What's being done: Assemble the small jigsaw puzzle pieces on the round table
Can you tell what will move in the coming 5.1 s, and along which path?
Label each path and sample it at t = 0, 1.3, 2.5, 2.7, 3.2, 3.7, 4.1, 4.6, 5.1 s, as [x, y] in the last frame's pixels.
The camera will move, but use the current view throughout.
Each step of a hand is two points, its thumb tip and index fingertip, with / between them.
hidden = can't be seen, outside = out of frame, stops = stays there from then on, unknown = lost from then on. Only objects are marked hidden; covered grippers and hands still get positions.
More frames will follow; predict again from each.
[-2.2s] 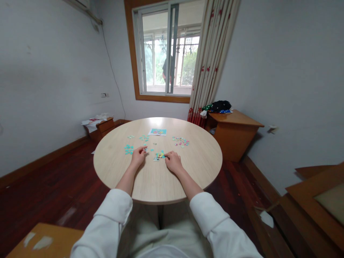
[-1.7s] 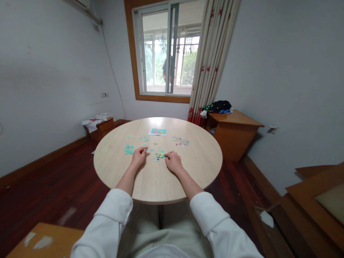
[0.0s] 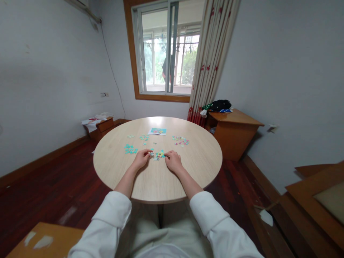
small turquoise puzzle piece: [152, 153] [152, 153] [145, 153] [144, 153] hidden hidden hidden hidden hidden
left hand: [151, 154]/[153, 152] [150, 154]/[153, 153] [141, 152]/[143, 151] [142, 153]/[143, 152] [141, 154]/[142, 151] [140, 153]/[142, 151] [140, 153]/[142, 153] stops

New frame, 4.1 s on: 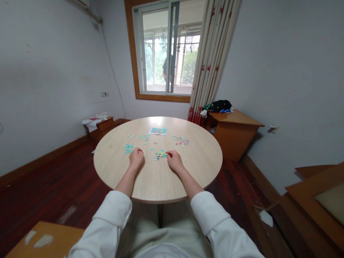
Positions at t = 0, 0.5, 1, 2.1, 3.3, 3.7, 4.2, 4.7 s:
small multicolored puzzle piece: [155, 143] [155, 143] [155, 143] [155, 143] hidden [167, 146] [169, 148] [168, 149]
right hand: [168, 155]/[165, 153] [168, 155]/[165, 153] [169, 155]/[165, 153] [169, 155]/[165, 152] [155, 145]/[155, 147] [168, 147]/[165, 148] [170, 149]/[169, 149] [170, 149]/[169, 149]

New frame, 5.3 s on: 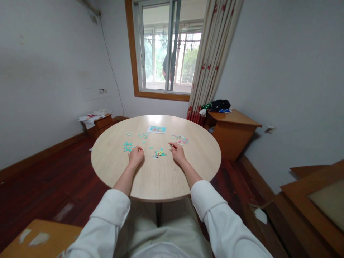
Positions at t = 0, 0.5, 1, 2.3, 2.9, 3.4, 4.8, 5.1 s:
small multicolored puzzle piece: [171, 149] [175, 149] [172, 149] [159, 154] [157, 154] [157, 154] hidden hidden
left hand: [141, 151]/[143, 151] [141, 151]/[143, 151] [141, 151]/[143, 152] [154, 157]/[153, 156] [154, 157]/[153, 157] [154, 157]/[153, 157] [155, 159]/[159, 156] [155, 158]/[159, 156]
right hand: [172, 147]/[169, 143] [173, 144]/[174, 144] [170, 145]/[171, 147] [159, 154]/[159, 155] [158, 155]/[159, 156] [158, 156]/[158, 157] [166, 154]/[160, 151] [165, 154]/[160, 151]

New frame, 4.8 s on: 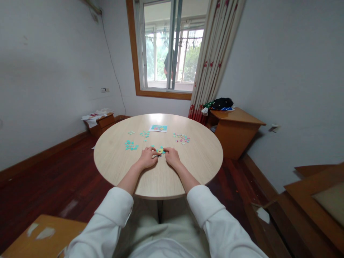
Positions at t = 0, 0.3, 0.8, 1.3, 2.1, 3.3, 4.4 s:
left hand: [157, 157]/[161, 154] [157, 157]/[160, 154] [151, 151]/[155, 150] [142, 146]/[144, 145] [132, 145]/[131, 143] [127, 146]/[128, 145] [129, 143]/[127, 144]
right hand: [167, 152]/[162, 149] [167, 152]/[161, 149] [168, 151]/[163, 148] [170, 150]/[165, 147] [171, 150]/[166, 148] [171, 150]/[166, 148] [191, 144]/[191, 144]

